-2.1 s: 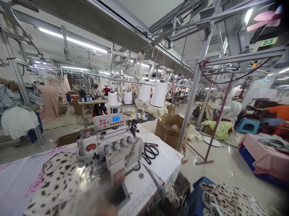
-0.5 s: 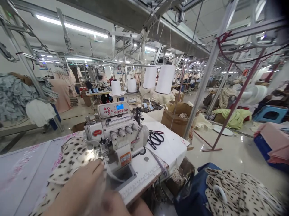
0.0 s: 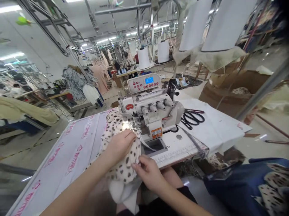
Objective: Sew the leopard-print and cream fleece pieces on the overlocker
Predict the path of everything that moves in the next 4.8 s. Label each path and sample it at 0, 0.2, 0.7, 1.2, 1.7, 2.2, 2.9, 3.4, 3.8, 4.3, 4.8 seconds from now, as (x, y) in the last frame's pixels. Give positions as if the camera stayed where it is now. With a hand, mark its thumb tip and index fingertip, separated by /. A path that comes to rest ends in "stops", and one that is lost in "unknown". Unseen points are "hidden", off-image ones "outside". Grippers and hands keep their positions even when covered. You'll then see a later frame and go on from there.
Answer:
leopard-print and cream fleece hood: (121, 153) (123, 160) (126, 155) (124, 155) (124, 150) (122, 159) (124, 160) (124, 164) (124, 160) stops
left hand: (134, 138)/(136, 138) (133, 137)/(134, 138) (137, 144)/(140, 140) (136, 141)/(138, 133) (119, 171)/(121, 161) outside/(143, 203) (137, 152)/(140, 143) (135, 142)/(138, 135) (136, 148)/(138, 140) (135, 147)/(139, 142) (135, 149)/(138, 143)
right hand: (134, 165)/(142, 171) (134, 163)/(140, 170) (139, 166)/(147, 174) (139, 155)/(145, 163) (145, 154)/(142, 159) (143, 155)/(145, 165) (143, 160)/(147, 166) (140, 150)/(143, 153) (138, 159)/(146, 165) (139, 161)/(136, 152) (142, 166)/(150, 170)

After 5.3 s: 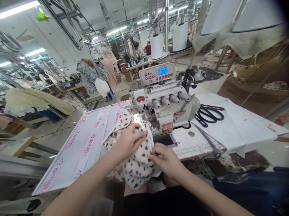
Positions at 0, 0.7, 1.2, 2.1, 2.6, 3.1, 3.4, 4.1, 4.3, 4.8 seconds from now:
leopard-print and cream fleece hood: (133, 150) (134, 151) (132, 150) (132, 141) (135, 156) (136, 150) (137, 150) (133, 142) (132, 139) (126, 149)
left hand: (144, 138)/(147, 134) (140, 134)/(141, 130) (140, 129)/(142, 129) (143, 183)/(143, 172) outside/(151, 213) (140, 148)/(145, 146) (140, 134)/(143, 133) (136, 122)/(139, 123) (143, 162)/(145, 150) (139, 187)/(147, 179)
right hand: (150, 155)/(157, 161) (148, 153)/(156, 156) (147, 150)/(156, 154) (158, 159)/(154, 159) (158, 161)/(157, 169) (154, 165)/(157, 169) (156, 163)/(158, 169) (147, 155)/(151, 156) (150, 177)/(147, 175) (153, 195)/(143, 197)

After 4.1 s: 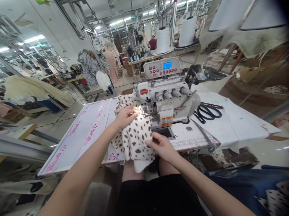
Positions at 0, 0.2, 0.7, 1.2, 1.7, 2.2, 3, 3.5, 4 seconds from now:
leopard-print and cream fleece hood: (135, 132) (133, 128) (128, 136) (126, 138) (124, 139) (123, 135) (125, 136) (130, 141) (133, 138)
left hand: (138, 114)/(140, 115) (143, 149)/(146, 138) (139, 168)/(147, 161) (138, 175)/(144, 173) (139, 175)/(141, 169) (141, 167)/(142, 164) (137, 176)/(145, 178) unknown
right hand: (147, 143)/(151, 145) (148, 162)/(146, 161) (151, 175)/(143, 176) (151, 176)/(148, 178) (149, 168)/(151, 172) (149, 161)/(151, 166) (155, 172)/(145, 173) (163, 178)/(153, 183) (164, 177)/(159, 186)

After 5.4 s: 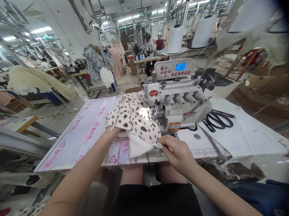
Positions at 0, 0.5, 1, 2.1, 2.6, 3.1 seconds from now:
leopard-print and cream fleece hood: (134, 122) (130, 113) (129, 113) (124, 110) (116, 109) (96, 127)
right hand: (164, 146)/(159, 148) (159, 132)/(156, 135) (158, 129)/(153, 128) (156, 127)/(153, 127) (168, 144)/(165, 140) (167, 148)/(164, 144)

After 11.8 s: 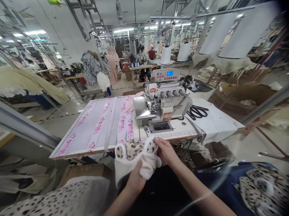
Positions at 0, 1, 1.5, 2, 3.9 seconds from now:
leopard-print and cream fleece hood: (135, 159) (174, 149) (149, 159) (123, 160) (146, 139)
left hand: (140, 158)/(141, 152) (154, 199)/(153, 190) (135, 148)/(139, 141) (94, 124)/(98, 121) unknown
right hand: (155, 138)/(154, 142) (190, 125)/(187, 121) (143, 163)/(141, 137) (149, 176)/(140, 136) (167, 172)/(158, 170)

